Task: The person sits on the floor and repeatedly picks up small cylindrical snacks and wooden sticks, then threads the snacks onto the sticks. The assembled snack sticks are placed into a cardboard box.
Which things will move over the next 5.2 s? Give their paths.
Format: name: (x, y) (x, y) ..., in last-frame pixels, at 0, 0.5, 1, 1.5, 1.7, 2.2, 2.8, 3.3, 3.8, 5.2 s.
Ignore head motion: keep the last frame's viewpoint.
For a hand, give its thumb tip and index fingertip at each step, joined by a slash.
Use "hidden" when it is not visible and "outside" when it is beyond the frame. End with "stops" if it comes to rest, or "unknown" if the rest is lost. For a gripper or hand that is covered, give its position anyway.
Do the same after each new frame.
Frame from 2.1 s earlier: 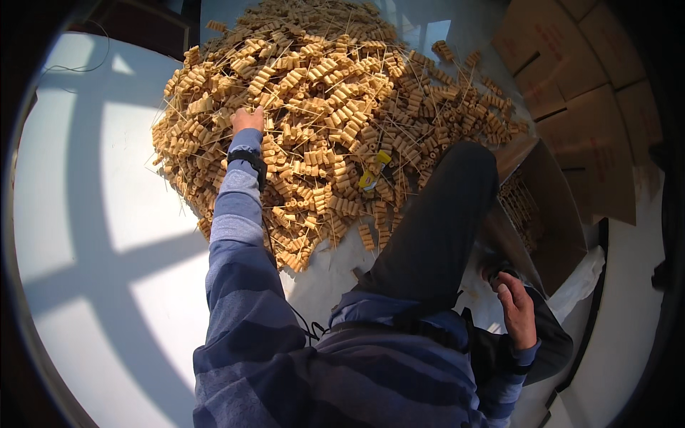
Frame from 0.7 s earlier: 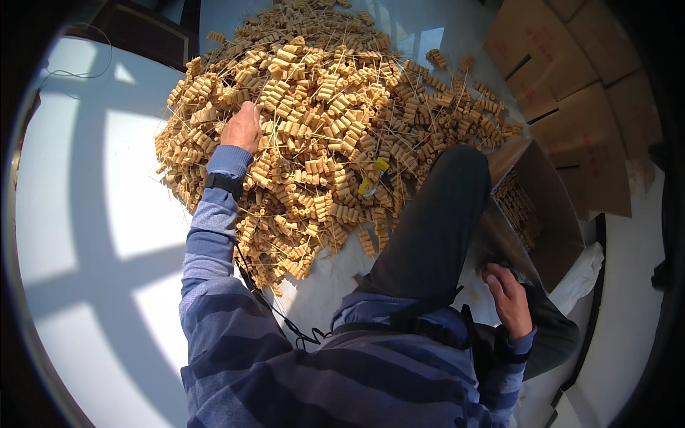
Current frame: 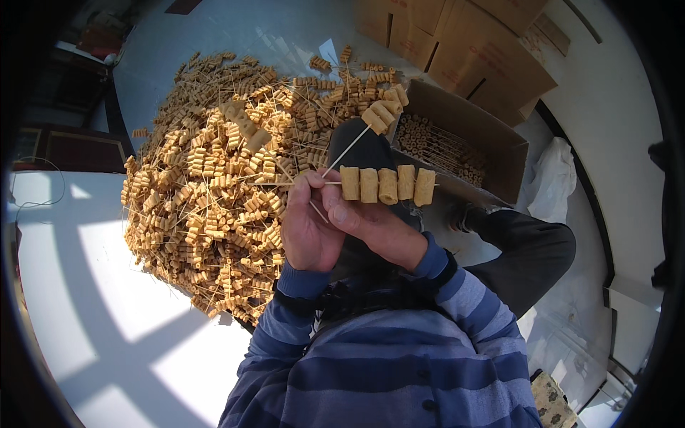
bunch of snack skewers: (380, 171) (433, 143) (394, 148) (364, 149) (362, 136) (407, 146) (421, 143) (407, 146) (400, 146) (422, 173)
left hand: (293, 176)/(317, 176) (331, 198)/(352, 193) (349, 201)/(373, 198) (363, 190)/(381, 184) (355, 186)/(369, 189) (383, 235)/(388, 227) (207, 207)/(208, 206) (197, 222)/(196, 226) (238, 218)/(251, 217) (361, 162)/(368, 143)
right hand: (333, 206)/(318, 186) (389, 171)/(376, 159) (391, 191)/(374, 198) (382, 209)/(379, 194) (399, 193)/(393, 179) (396, 184)/(385, 191) (414, 178)/(402, 184) (402, 182)/(391, 188) (387, 189)/(373, 194) (427, 223)/(414, 231)

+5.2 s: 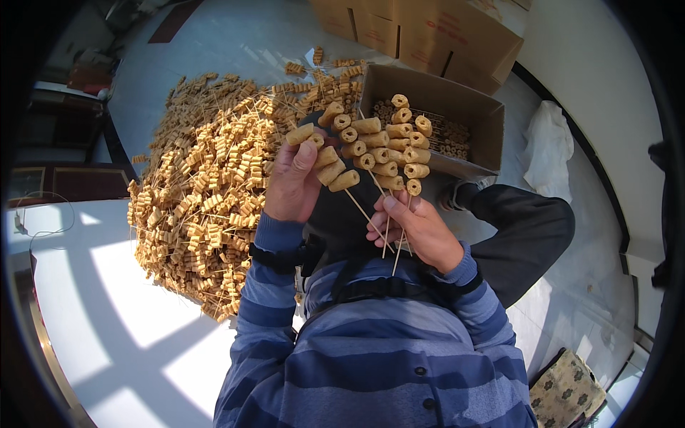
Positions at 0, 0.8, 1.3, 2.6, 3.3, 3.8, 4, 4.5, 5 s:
bunch of snack skewers: (369, 148) (360, 153) (360, 165) (363, 162) (357, 163) (348, 163) (346, 164) (331, 153) (363, 157)
left hand: (301, 146)/(312, 129) (294, 140)/(322, 127) (309, 152)/(338, 134) (318, 158)/(349, 144) (321, 158)/(336, 138) (303, 152)/(327, 126) (300, 155)/(328, 127) (296, 145)/(334, 125) (326, 152)/(366, 129)
right hand: (387, 197)/(377, 207) (380, 201)/(367, 210) (375, 205)/(364, 217) (382, 202)/(383, 191) (385, 196)/(376, 209) (379, 205)/(372, 221) (377, 209)/(369, 226) (413, 179)/(405, 182) (390, 186)/(382, 197)

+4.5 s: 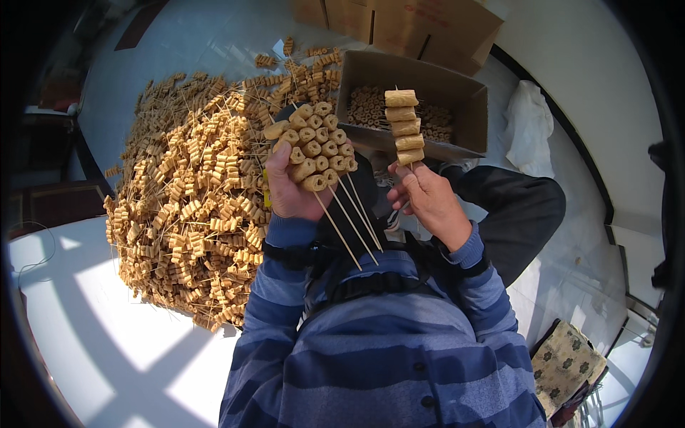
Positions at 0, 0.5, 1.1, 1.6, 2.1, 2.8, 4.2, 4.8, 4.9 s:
bunch of snack skewers: (314, 147) (350, 148) (357, 130) (399, 129) (432, 116) (449, 111) (436, 112) stops
left hand: (277, 142)/(315, 116) (312, 147)/(351, 119) (310, 122)/(353, 104) (383, 124)/(400, 113) (435, 127)/(423, 103) (435, 127)/(458, 93) (432, 126)/(447, 104) (432, 126)/(453, 102) (432, 122)/(453, 104)
right hand: (403, 168)/(393, 171) (381, 178)/(371, 189) (407, 162)/(401, 148) (378, 177)/(426, 124) (415, 155)/(443, 117) (420, 169)/(433, 152) (432, 165)/(432, 150) (433, 140)/(436, 144) (431, 144)/(433, 148)

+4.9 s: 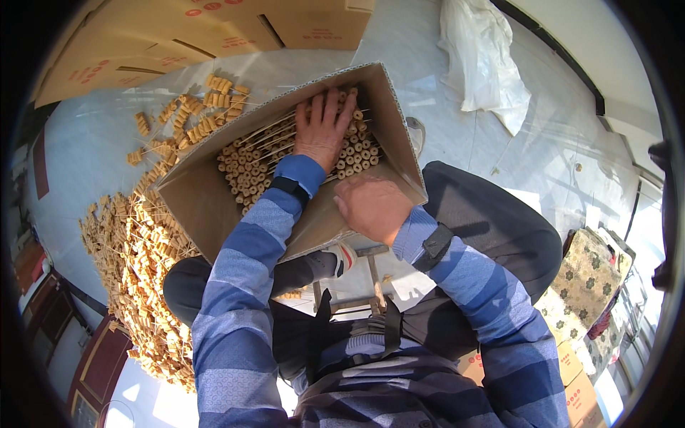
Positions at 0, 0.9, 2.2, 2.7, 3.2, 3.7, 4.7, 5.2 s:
left hand: (337, 131)/(352, 95) (342, 127)/(343, 99) (317, 128)/(305, 110) (313, 107)/(311, 106) (327, 127)/(312, 128) (238, 218)/(229, 193) (240, 244)/(247, 256) (241, 238)/(246, 241)
right hand: (341, 199)/(348, 195) (338, 202)/(340, 199) (355, 225)/(343, 212) (344, 222)/(339, 213) (342, 218)/(337, 210) (351, 214)/(330, 186) (319, 315)/(303, 311) (319, 318)/(303, 312)

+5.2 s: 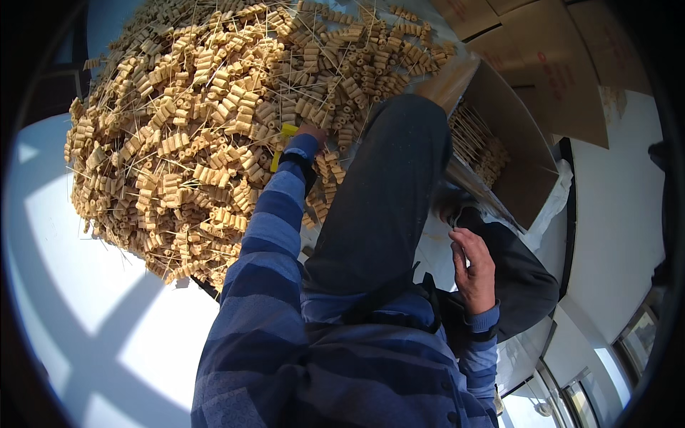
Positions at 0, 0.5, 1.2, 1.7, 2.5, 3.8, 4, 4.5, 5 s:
bunch of snack skewers: hidden (340, 106) (362, 158) (535, 159) (507, 171) (476, 165) (508, 154) (493, 187) (526, 218)
left hand: (324, 135)/(320, 141) (290, 178)/(280, 182) (373, 254)/(387, 234) (372, 201)/(392, 175) (276, 94)/(277, 90) (383, 210)/(357, 206) (376, 201)/(365, 192) (409, 278)/(437, 262) (423, 303)/(449, 266)
right hand: (455, 247)/(454, 234) (349, 211)/(330, 188) (390, 196)/(356, 198) (510, 184)/(491, 182) (488, 199)/(470, 201) (412, 201)/(381, 190) (451, 191)/(422, 177) (459, 224)/(434, 224) (494, 251)/(475, 246)

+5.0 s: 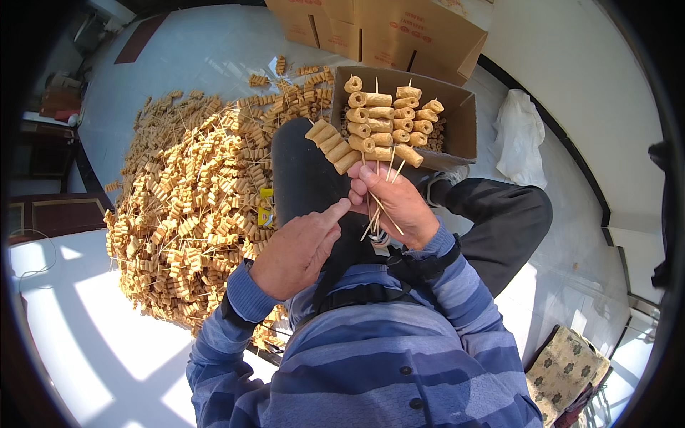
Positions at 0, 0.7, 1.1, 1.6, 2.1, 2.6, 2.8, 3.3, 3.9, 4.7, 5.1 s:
bunch of snack skewers: (374, 128) (361, 155) (356, 166) (356, 164) (348, 166) (351, 170) (350, 172) (353, 173) (351, 175) (342, 176) (341, 182)
left hand: (331, 236)/(337, 199) (292, 156)/(321, 135) (296, 169)/(323, 143) (334, 174)/(326, 155) (309, 161)/(331, 144) (322, 170)/(336, 144) (312, 171)/(344, 151) (319, 174)/(332, 146) (323, 176)/(336, 148) (295, 161)/(337, 146) (301, 163)/(344, 154)
right hand: (366, 168)/(352, 176) (373, 201)/(358, 224) (361, 211)/(351, 230) (354, 209)/(349, 221) (353, 209)/(341, 227) (358, 203)/(346, 229) (360, 206)/(345, 230) (356, 213)/(358, 252) (357, 218)/(356, 249) (380, 206)/(361, 244) (371, 213)/(361, 252)

